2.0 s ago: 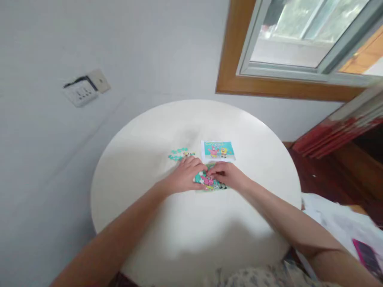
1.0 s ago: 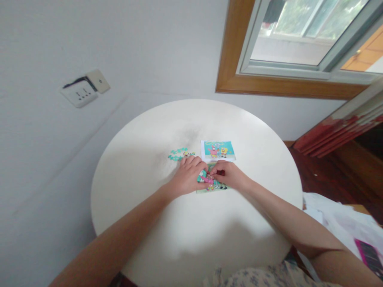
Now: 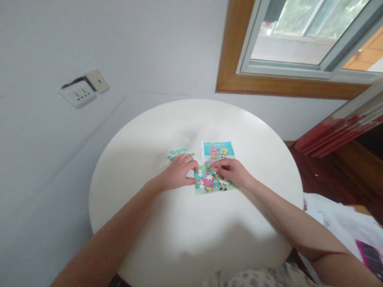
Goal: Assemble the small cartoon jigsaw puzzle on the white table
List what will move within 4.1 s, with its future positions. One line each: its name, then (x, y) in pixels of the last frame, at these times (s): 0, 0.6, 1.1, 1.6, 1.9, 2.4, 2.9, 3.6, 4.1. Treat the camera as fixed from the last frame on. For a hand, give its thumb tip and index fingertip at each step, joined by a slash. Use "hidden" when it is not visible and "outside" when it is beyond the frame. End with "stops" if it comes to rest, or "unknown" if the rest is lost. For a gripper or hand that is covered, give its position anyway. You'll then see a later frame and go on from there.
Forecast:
left hand: (198, 182)/(196, 173) (198, 186)/(197, 175) (204, 180)/(199, 172) (207, 168)/(205, 170) (207, 169)/(204, 171) (203, 172)/(203, 171) (202, 174)/(204, 172) (195, 167)/(198, 165) (178, 151)/(180, 149)
right hand: (214, 170)/(210, 169) (214, 171)/(215, 168) (213, 168)/(213, 167) (210, 168)/(213, 172) (211, 169)/(213, 174) (213, 174)/(213, 176) (213, 175)/(214, 177) (214, 175)/(211, 177) (211, 175)/(211, 178)

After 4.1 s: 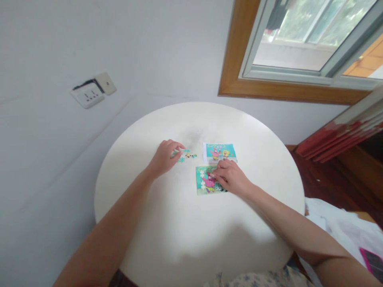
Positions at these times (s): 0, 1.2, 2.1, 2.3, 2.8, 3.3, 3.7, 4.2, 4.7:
yellow cartoon puzzle piece: (189, 156) (189, 156) (189, 156) (188, 156) (187, 156) (186, 156) (187, 155) (200, 158) (222, 176)
left hand: (181, 151)/(184, 150) (172, 155)/(177, 152) (171, 157)/(176, 153) (174, 158)/(179, 154) (174, 157)/(180, 154) (179, 158)/(183, 154) (185, 158)/(186, 156) (198, 161)/(199, 159) (219, 182)/(220, 175)
right hand: (213, 176)/(212, 179) (201, 155)/(197, 153) (192, 151)/(188, 152) (188, 156)/(190, 154) (190, 156)/(188, 154) (191, 156)/(189, 154) (190, 157)/(188, 154) (205, 159)/(204, 161) (223, 176)/(227, 182)

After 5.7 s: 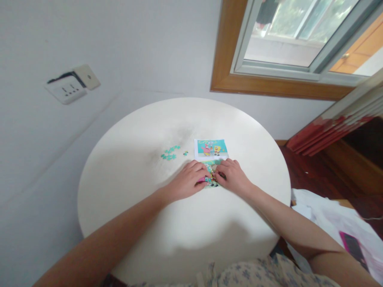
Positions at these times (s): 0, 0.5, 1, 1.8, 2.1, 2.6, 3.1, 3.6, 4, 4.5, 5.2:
teal and yellow puzzle piece: (186, 153) (186, 153) (186, 153) (186, 153) (186, 153) (186, 153) (186, 153) (186, 153) (186, 153) (186, 153) (200, 159)
left hand: (206, 182)/(209, 180) (206, 183)/(210, 179) (206, 183)/(209, 180) (207, 183)/(211, 178) (206, 183)/(212, 178) (207, 183)/(210, 179) (204, 175)/(207, 172) (159, 146)/(165, 145) (161, 152)/(165, 150) (162, 153)/(167, 150) (165, 148)/(170, 148)
right hand: (215, 174)/(219, 177) (215, 173)/(221, 175) (219, 177)/(219, 181) (223, 174)/(219, 173) (223, 176)/(218, 175) (221, 180)/(216, 180) (220, 179)/(216, 179) (223, 169)/(216, 169) (199, 155)/(194, 153) (187, 154)/(187, 152) (201, 158)/(199, 157)

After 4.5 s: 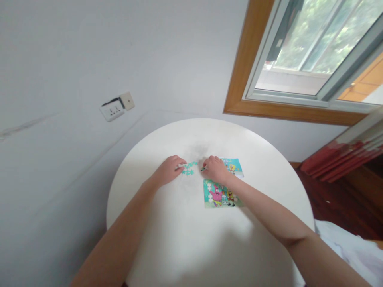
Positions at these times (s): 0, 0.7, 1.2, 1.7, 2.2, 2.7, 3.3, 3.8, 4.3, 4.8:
teal and yellow puzzle piece: (203, 169) (217, 176) (233, 188) (232, 191) (233, 194) stops
left hand: (182, 167)/(186, 165) (187, 163)/(191, 163) (217, 193)/(223, 193) (223, 202)/(233, 202) (223, 202)/(233, 201) (223, 202)/(234, 202) (223, 203)/(234, 202) (199, 171)/(205, 169) (182, 164)/(186, 163) (179, 171)/(180, 169)
right hand: (205, 170)/(204, 167) (219, 175)/(217, 174) (236, 188)/(233, 188) (235, 192)/(233, 193) (235, 194)/(233, 192) (238, 191)/(237, 195) (237, 194)/(237, 199) (244, 194)/(247, 201) (242, 193)/(248, 201) (217, 173)/(210, 172)

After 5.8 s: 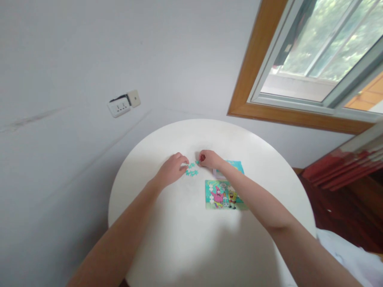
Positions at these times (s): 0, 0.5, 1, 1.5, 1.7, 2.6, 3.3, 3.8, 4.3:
teal puzzle piece: (198, 161) (226, 170) (239, 188) (236, 187) (235, 187) (237, 189) hidden hidden hidden
teal puzzle piece: (194, 173) (194, 173) (194, 173) (194, 173) (194, 173) (194, 173) (194, 173) (191, 172) (187, 171)
left hand: (185, 166)/(188, 165) (213, 188)/(218, 187) (231, 212)/(239, 204) (231, 212)/(239, 204) (231, 212)/(239, 204) (231, 213)/(239, 204) (195, 161)/(197, 164) (179, 152)/(183, 155) (177, 152)/(182, 155)
right hand: (201, 165)/(198, 162) (230, 177)/(228, 174) (239, 191)/(239, 191) (238, 191)/(237, 191) (237, 192)/(235, 189) (243, 194)/(242, 198) (221, 184)/(215, 184) (189, 174)/(187, 172) (189, 175)/(183, 174)

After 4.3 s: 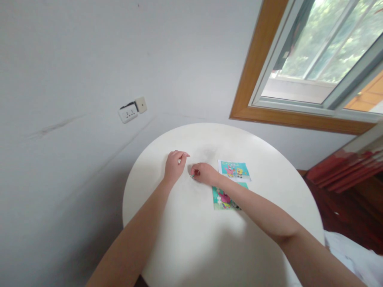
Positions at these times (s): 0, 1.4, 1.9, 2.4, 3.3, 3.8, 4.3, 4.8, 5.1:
teal puzzle piece: (194, 173) (237, 183) (236, 184) (239, 180) (238, 183) (237, 184) (220, 193) (217, 196) (218, 197)
left hand: (185, 154)/(189, 157) (227, 198)/(230, 195) (226, 198)/(230, 196) (226, 198)/(230, 196) (226, 197)/(232, 195) (220, 185)/(228, 185) (214, 179)/(219, 179) (212, 178)/(215, 179) (213, 179)/(215, 180)
right hand: (196, 176)/(191, 175) (242, 185)/(239, 185) (239, 186)/(237, 187) (242, 184)/(243, 185) (239, 187)/(240, 188) (238, 186)/(241, 187) (225, 194)/(221, 198) (220, 197)/(218, 200) (220, 197)/(219, 201)

